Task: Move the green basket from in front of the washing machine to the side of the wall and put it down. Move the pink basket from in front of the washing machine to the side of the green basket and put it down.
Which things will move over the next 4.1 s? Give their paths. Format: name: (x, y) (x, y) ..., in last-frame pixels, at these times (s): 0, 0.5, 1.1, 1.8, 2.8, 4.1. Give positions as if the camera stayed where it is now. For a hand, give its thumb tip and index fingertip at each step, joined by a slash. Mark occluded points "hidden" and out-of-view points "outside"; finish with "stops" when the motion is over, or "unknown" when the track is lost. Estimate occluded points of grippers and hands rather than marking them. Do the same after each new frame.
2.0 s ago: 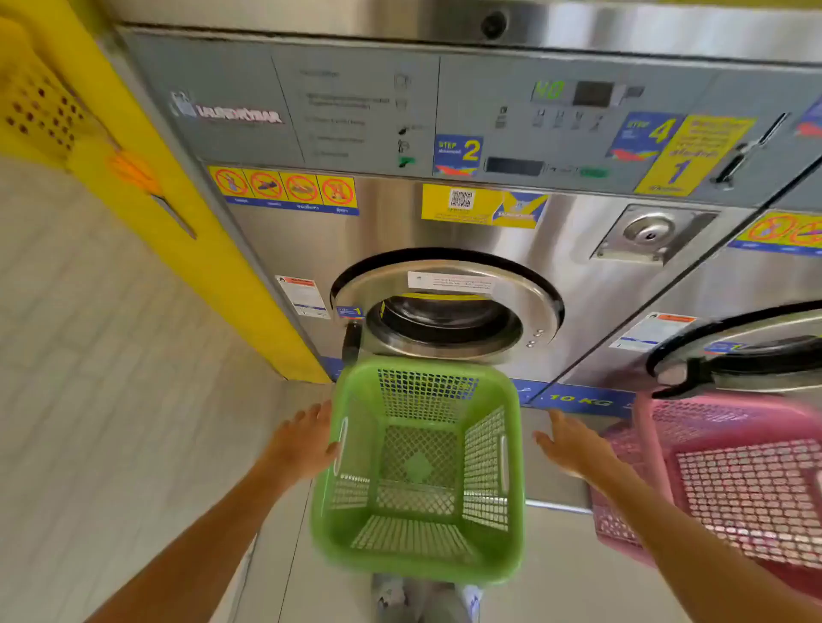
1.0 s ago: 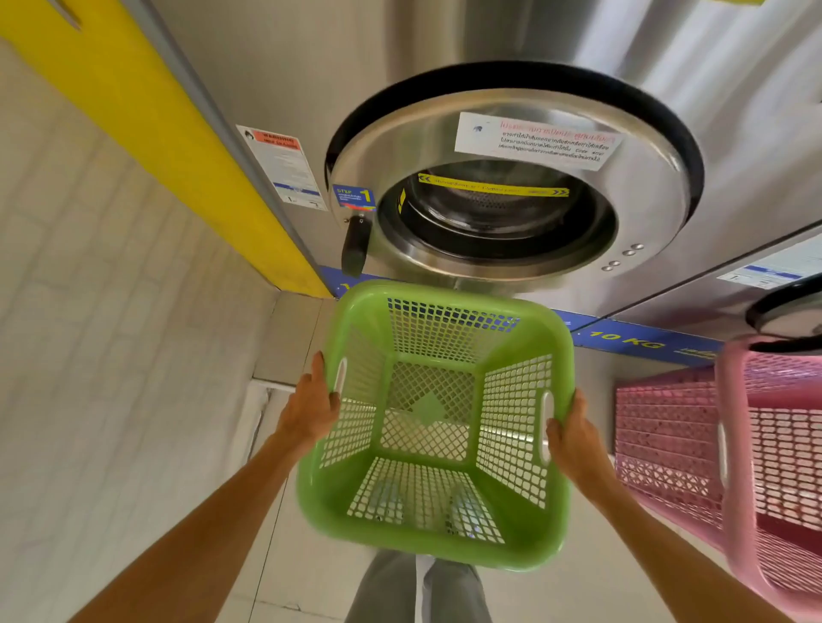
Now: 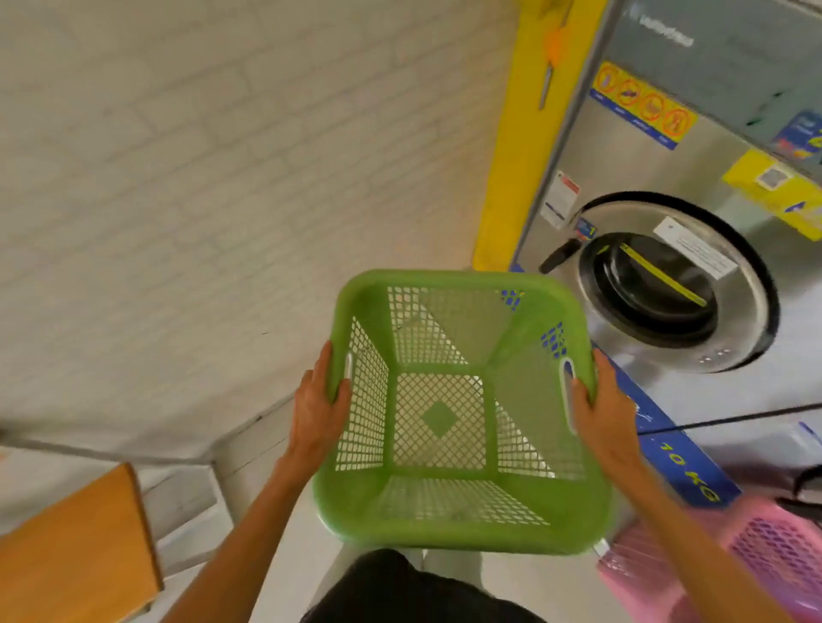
green laundry basket: (457, 414) (288, 459) (256, 484) (275, 475) (277, 461) (277, 461)
left hand: (344, 377)/(326, 339) (125, 494)/(90, 464) (126, 533)/(91, 515) (177, 515)/(146, 500) (125, 528)/(95, 517) outside/(242, 559)
right hand: (577, 379)/(597, 353) (350, 394)/(352, 360) (273, 423)/(276, 397) (286, 429)/(290, 406) (263, 444)/(280, 411) outside

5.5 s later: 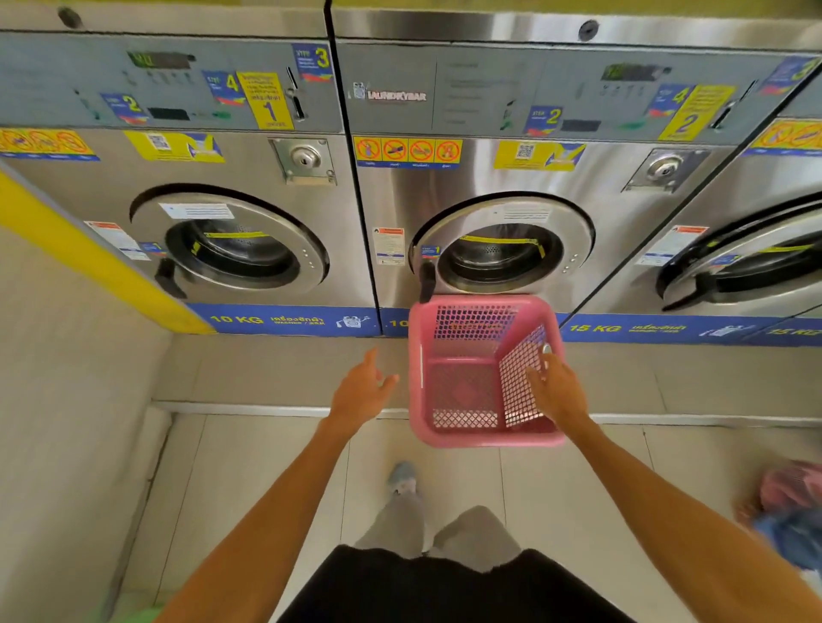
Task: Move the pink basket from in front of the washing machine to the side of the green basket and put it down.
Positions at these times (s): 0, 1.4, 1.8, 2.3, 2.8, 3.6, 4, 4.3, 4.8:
pink laundry basket: (484, 370) (486, 376) (481, 407) (415, 460) (256, 572) (70, 556) (99, 525) (145, 505) (164, 486)
left hand: (395, 376)/(375, 351) (422, 368)/(405, 349) (414, 406)/(393, 391) (327, 507)/(286, 500) outside outside outside (102, 596)/outside (133, 565)/(86, 583)
right hand: (529, 369)/(541, 362) (552, 364)/(563, 347) (543, 379)/(553, 363) (463, 385)/(468, 362) (270, 454)/(263, 410) (32, 455)/(10, 424) (98, 438)/(79, 414) (161, 435)/(141, 420) (183, 426)/(165, 411)

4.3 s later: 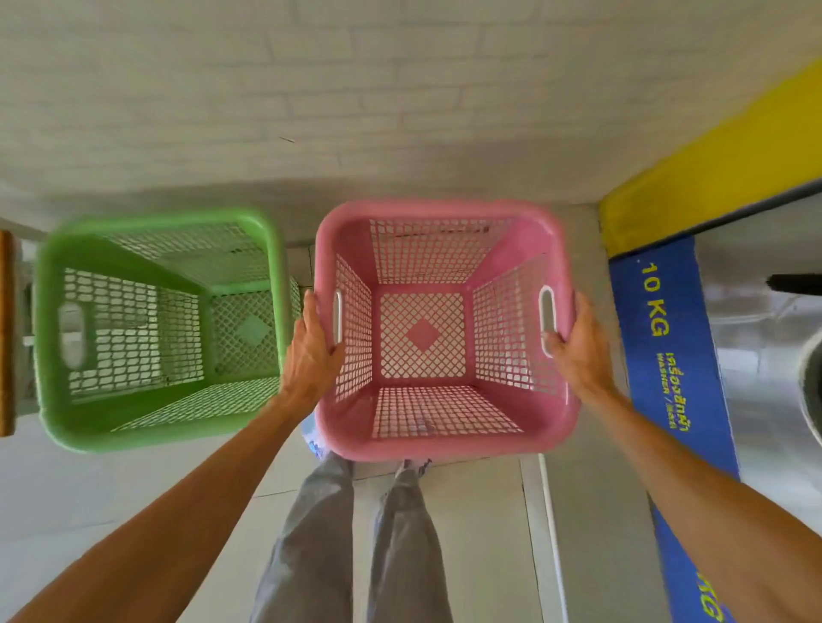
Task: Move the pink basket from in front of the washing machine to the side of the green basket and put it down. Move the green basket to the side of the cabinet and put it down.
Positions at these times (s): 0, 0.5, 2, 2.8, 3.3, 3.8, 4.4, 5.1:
green laundry basket: (173, 329) (173, 329) (173, 329) (173, 329) (173, 329) (216, 329) (211, 334) outside
pink laundry basket: (441, 330) (446, 311) (461, 313) stops
left hand: (343, 344)/(308, 292) (365, 328)/(341, 284) outside outside outside (75, 330)/(29, 294) (26, 337)/outside outside
right hand: (548, 335)/(567, 300) (531, 319)/(549, 289) (304, 497)/(349, 399) (92, 516)/(186, 432) (171, 337)/(218, 297) (262, 310)/(297, 284) (268, 298)/(291, 277) outside

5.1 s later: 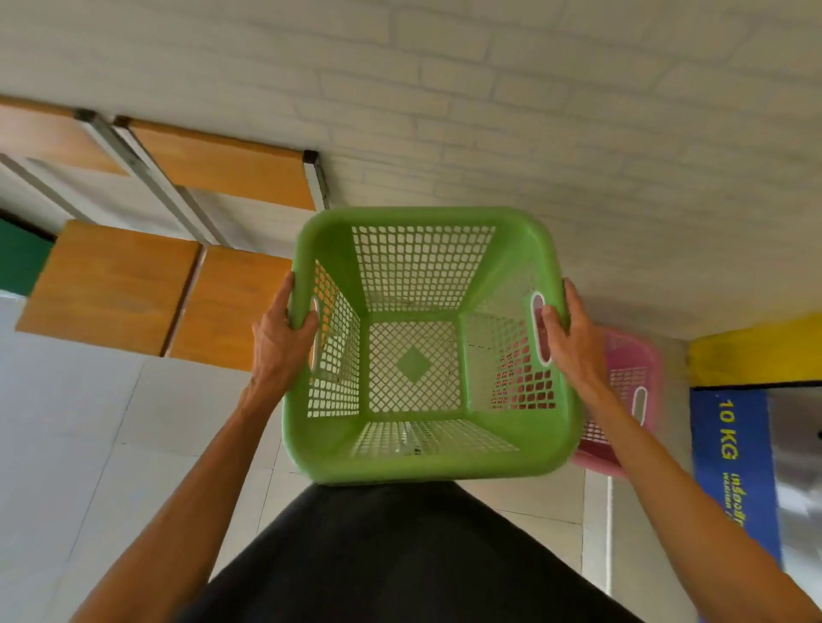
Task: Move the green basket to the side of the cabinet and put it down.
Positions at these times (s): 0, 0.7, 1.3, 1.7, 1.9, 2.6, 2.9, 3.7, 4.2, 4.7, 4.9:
green laundry basket: (426, 349) (133, 513) outside outside outside outside outside outside outside outside outside
left hand: (317, 310)/(289, 269) outside outside outside outside outside outside outside outside outside outside
right hand: (545, 303)/(564, 277) (242, 377)/(252, 328) outside outside outside outside outside outside outside (1, 275)/(20, 256) (7, 273)/(24, 254)

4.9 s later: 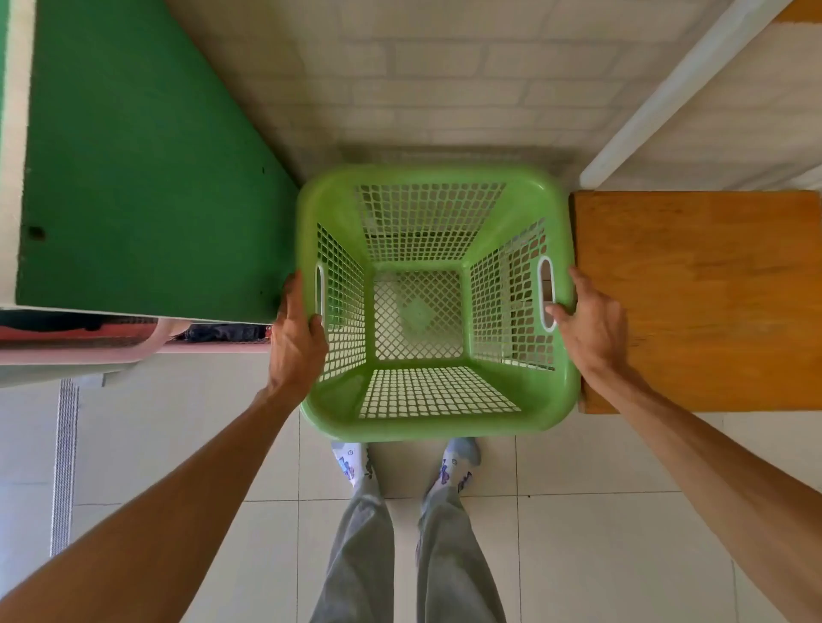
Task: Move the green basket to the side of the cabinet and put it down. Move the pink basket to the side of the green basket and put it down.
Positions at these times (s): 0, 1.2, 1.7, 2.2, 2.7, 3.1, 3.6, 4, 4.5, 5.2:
left hand: (305, 323)/(297, 275) (367, 315)/(321, 268) (468, 369)/(284, 271) unknown
right hand: (548, 310)/(572, 270) (530, 312)/(553, 268) (711, 394)/(722, 341) outside unknown

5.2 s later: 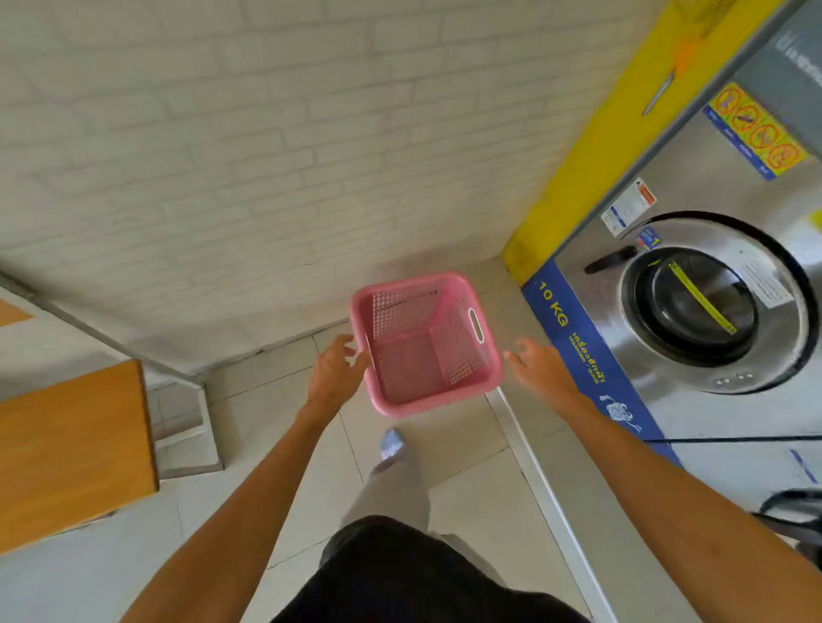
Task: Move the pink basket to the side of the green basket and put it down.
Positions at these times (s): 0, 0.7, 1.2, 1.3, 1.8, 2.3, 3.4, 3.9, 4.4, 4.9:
pink laundry basket: (425, 344) (425, 344) (423, 348) (423, 347) (423, 340) (410, 329) outside outside outside outside
left hand: (368, 350)/(353, 336) (377, 351)/(354, 345) (373, 348)/(356, 337) (371, 346)/(357, 335) (361, 327)/(340, 315) (320, 336)/(284, 321) outside unknown
right hand: (512, 354)/(521, 358) (485, 324)/(494, 319) (475, 321)/(482, 313) (475, 317)/(481, 310) (483, 295)/(490, 278) (480, 244)/(476, 214) outside outside outside outside

